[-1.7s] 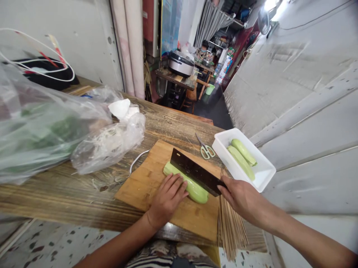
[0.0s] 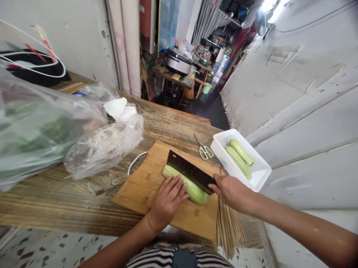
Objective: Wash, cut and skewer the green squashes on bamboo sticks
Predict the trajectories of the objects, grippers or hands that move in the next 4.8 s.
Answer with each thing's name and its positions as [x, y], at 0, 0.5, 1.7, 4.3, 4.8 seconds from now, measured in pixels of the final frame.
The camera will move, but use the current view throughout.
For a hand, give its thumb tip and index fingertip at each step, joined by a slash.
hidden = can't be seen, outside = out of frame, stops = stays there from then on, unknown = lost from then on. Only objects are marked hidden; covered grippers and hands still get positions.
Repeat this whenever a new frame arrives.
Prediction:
black cleaver: [192, 172] [186, 170] [191, 188] [327, 241] [332, 246]
green squash half: hidden hidden [204, 174] [191, 153] [215, 156]
green squash half: hidden hidden [192, 195] [174, 157] hidden
left hand: [186, 194]/[189, 186] [187, 193]/[190, 185] [189, 203]/[196, 199] [192, 151]/[179, 144] unknown
right hand: [209, 183]/[214, 186] [205, 184]/[208, 185] [220, 210]/[216, 206] outside outside

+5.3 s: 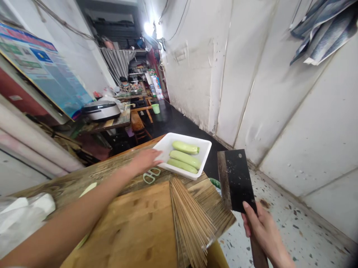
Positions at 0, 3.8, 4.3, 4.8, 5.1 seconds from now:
black cleaver: [237, 181] [131, 207] [117, 221] [101, 242] [82, 252]
green squash: [185, 159] [103, 240] [93, 256] outside [96, 267]
right hand: [243, 202]/[246, 218] [159, 227]/[153, 214] [133, 252]/[136, 248] outside/[119, 263] outside/[112, 266]

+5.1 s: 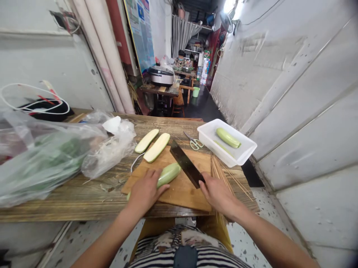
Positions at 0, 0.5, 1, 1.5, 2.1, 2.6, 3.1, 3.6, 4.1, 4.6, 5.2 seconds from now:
black cleaver: [186, 164] [184, 165] [183, 169] [196, 150] [227, 177] [256, 193] [274, 221] [303, 254] [318, 246] [241, 166] [198, 154]
green squash: [156, 181] [154, 183] [154, 184] [152, 182] [163, 176] [163, 176] hidden hidden hidden [163, 176] [182, 174]
small squash end piece: hidden hidden hidden [203, 147] [203, 147] [208, 148] [249, 183] [271, 186] hidden hidden hidden
left hand: [166, 183]/[161, 171] [172, 173]/[166, 164] [172, 174]/[168, 163] [170, 177]/[168, 163] [199, 152]/[201, 148] [215, 152]/[215, 151] [278, 201]/[265, 190] [293, 198]/[287, 196] [279, 171]/[266, 172] [176, 180]/[177, 167] [176, 175]/[181, 162]
right hand: [201, 182]/[200, 181] [200, 180]/[199, 182] [196, 181]/[197, 184] [212, 166]/[211, 166] [254, 199]/[251, 187] [287, 219]/[281, 208] [310, 236]/[303, 227] outside outside [254, 192]/[258, 208] [210, 170]/[212, 175]

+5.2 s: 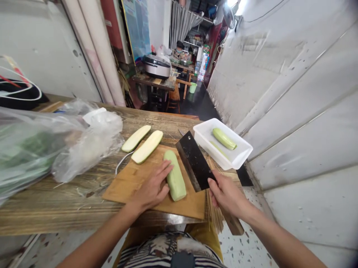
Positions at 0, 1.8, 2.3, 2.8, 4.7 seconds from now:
black cleaver: [195, 161] hidden [171, 165] [169, 163] [183, 179]
left hand: [168, 183]/[175, 167] [167, 167]/[163, 153] [165, 168]/[161, 154] [165, 168]/[161, 153] [172, 173]/[168, 159]

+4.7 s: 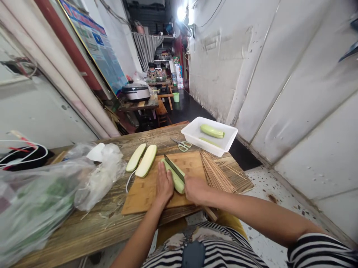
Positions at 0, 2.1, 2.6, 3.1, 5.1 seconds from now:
black cleaver: [175, 170] [171, 168] [181, 159] [221, 152] [268, 154]
green squash half: hidden hidden [168, 180] [164, 184] [162, 147]
left hand: [168, 171]/[163, 161] [166, 173]/[160, 166] [166, 173]/[160, 166] [162, 192]/[171, 174] [197, 134]/[191, 135]
right hand: [189, 193]/[186, 185] [177, 182]/[178, 177] [194, 175]/[191, 169] [232, 168]/[228, 170] [276, 165]/[274, 174]

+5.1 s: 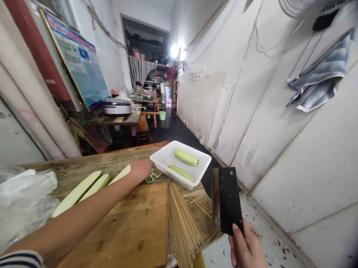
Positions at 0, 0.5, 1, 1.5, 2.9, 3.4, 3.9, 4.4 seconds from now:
black cleaver: [227, 200] [236, 197] [236, 198] [192, 196] [144, 222] [157, 201] [183, 213] outside
green squash: [181, 173] [191, 172] [189, 161] [140, 181] [95, 248] [93, 243] [111, 240] [170, 217]
small squash end piece: hidden hidden hidden hidden hidden hidden [174, 194] [226, 228]
left hand: [160, 165]/[154, 165] [186, 178]/[193, 178] [187, 162]/[191, 158] [144, 187]/[142, 178] [135, 231]/[127, 223] [129, 223]/[122, 221] [141, 204]/[137, 197] [231, 230]/[229, 230]
right hand: [232, 218]/[232, 229] [241, 212]/[242, 228] [240, 213]/[239, 225] [196, 225]/[195, 222] [159, 239]/[162, 243] [168, 228]/[169, 233] [212, 233]/[209, 227] outside

